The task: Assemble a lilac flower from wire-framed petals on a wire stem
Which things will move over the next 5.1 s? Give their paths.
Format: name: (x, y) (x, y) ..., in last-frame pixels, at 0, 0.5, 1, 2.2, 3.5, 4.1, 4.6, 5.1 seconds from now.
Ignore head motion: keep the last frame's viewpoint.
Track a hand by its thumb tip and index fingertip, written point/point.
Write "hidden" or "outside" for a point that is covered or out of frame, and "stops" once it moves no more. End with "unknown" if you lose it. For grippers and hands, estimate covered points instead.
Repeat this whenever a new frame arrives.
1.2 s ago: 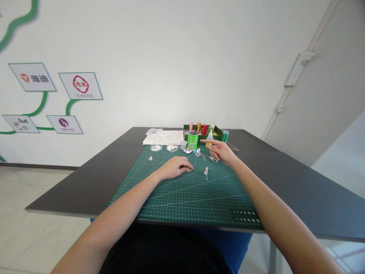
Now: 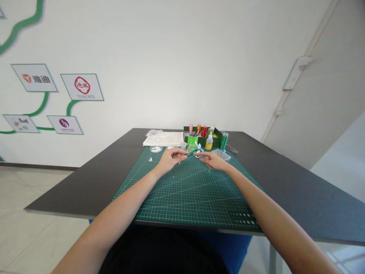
lilac flower on green wire stem: (193, 151) (188, 143) (183, 142) (179, 148) (195, 171) (203, 175) (205, 168) (205, 166)
left hand: (188, 157)/(188, 155) (183, 151)/(182, 148) (179, 149)/(179, 146) (173, 153)/(175, 151) (185, 169)/(189, 170) (193, 174)/(197, 174) (195, 169)/(196, 166) (196, 167)/(199, 165)
right hand: (199, 159)/(195, 157) (199, 162)/(194, 161) (199, 163)/(195, 165) (195, 170)/(191, 174) (199, 157)/(191, 154) (203, 153)/(195, 148) (201, 154)/(195, 149) (196, 158)/(191, 155)

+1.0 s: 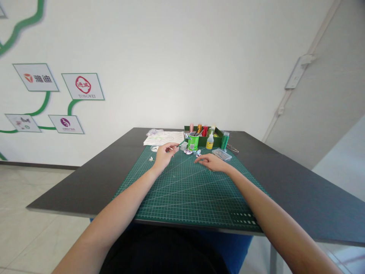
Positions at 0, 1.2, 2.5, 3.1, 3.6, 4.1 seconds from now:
lilac flower on green wire stem: (183, 142) (179, 148) (195, 171) (203, 175) (205, 167) (206, 166)
left hand: (179, 148)/(179, 146) (173, 153)/(176, 151) (185, 168)/(189, 170) (193, 173)/(197, 174) (195, 168)/(196, 165) (196, 167)/(199, 164)
right hand: (200, 162)/(196, 164) (195, 170)/(191, 174) (199, 156)/(191, 153) (203, 152)/(195, 147) (202, 153)/(195, 148) (196, 157)/(191, 155)

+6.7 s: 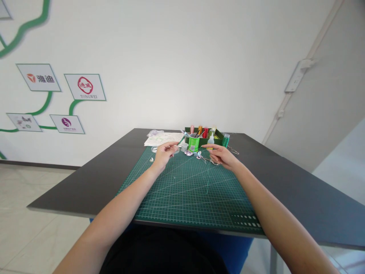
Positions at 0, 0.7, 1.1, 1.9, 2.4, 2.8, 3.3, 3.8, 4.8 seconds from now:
lilac flower on green wire stem: (182, 139) (180, 139) (180, 139) (183, 141) (191, 145) (193, 148) (192, 148) (190, 148) (191, 155)
left hand: (180, 148)/(179, 144) (178, 148)/(177, 143) (177, 148)/(177, 143) (180, 150)/(179, 145) (187, 154)/(187, 150) (189, 156)/(189, 152) (187, 155)/(187, 151) (185, 154)/(186, 151) (183, 158)/(186, 157)
right hand: (208, 151)/(202, 148) (218, 146)/(215, 145) (223, 144)/(221, 143) (235, 141)/(236, 136) (193, 159)/(191, 146) (189, 160)/(185, 153) (192, 155)/(186, 154) (191, 157)/(185, 155) (190, 159)/(185, 160)

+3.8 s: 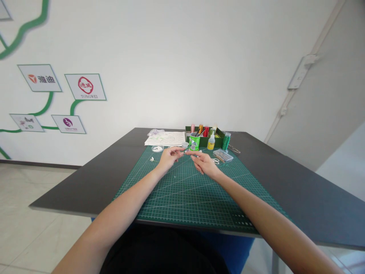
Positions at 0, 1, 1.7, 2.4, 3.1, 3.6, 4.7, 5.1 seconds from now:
lilac flower on green wire stem: (189, 148) (190, 154) (197, 165) (204, 172) (206, 168) (206, 165) (193, 149) (191, 146)
left hand: (184, 154)/(185, 150) (182, 158)/(186, 157) (188, 166)/(192, 166) (194, 172)/(198, 171) (197, 169)/(199, 165) (196, 167)/(199, 164) (186, 153)/(188, 151) (184, 152)/(186, 149)
right hand: (190, 157)/(185, 155) (189, 158)/(185, 159) (197, 152)/(191, 152) (201, 151)/(193, 149) (197, 155)/(192, 155) (193, 160)/(189, 160) (201, 155)/(196, 155) (200, 157)/(195, 158)

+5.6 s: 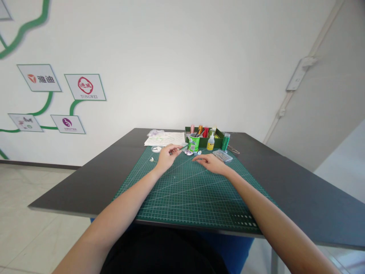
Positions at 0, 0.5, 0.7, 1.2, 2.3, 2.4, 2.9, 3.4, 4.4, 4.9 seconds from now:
lilac flower on green wire stem: (186, 145) (181, 143) (180, 144) (180, 147) (193, 165) (193, 165) (202, 170) (205, 175) (208, 171) (205, 165)
left hand: (182, 151)/(183, 148) (176, 150)/(177, 146) (175, 150)/(177, 147) (176, 152)/(177, 149) (186, 165)/(189, 168) (186, 166)/(189, 167) (192, 170)/(196, 170) (195, 174)/(198, 175) (197, 171)/(198, 171) (193, 165)/(198, 162)
right hand: (198, 161)/(193, 162) (196, 162)/(193, 164) (195, 163)/(193, 166) (195, 164)/(192, 169) (193, 166)/(188, 169) (194, 164)/(188, 167) (199, 157)/(191, 158) (201, 158)/(194, 157) (197, 160)/(190, 159) (196, 160)/(193, 161)

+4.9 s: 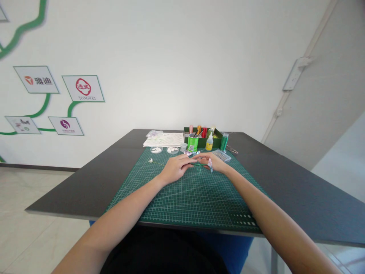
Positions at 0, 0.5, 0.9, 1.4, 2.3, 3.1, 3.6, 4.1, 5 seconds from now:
lilac flower on green wire stem: (205, 165) (200, 159) (199, 158) (199, 158) (180, 140) (172, 136) (169, 135) (169, 135) (191, 146)
left hand: (193, 165)/(197, 162) (190, 162)/(194, 160) (189, 161)/(193, 159) (190, 160)/(195, 157) (179, 149)/(178, 145) (172, 146)/(171, 141) (169, 145)/(169, 141) (170, 145)/(168, 141) (187, 155)/(187, 151)
right hand: (196, 160)/(193, 161) (201, 158)/(196, 159) (204, 154)/(198, 156) (199, 160)/(192, 160) (200, 154)/(192, 149) (211, 145)/(208, 144) (223, 141)/(222, 139) (230, 143)/(232, 138) (189, 158)/(185, 151)

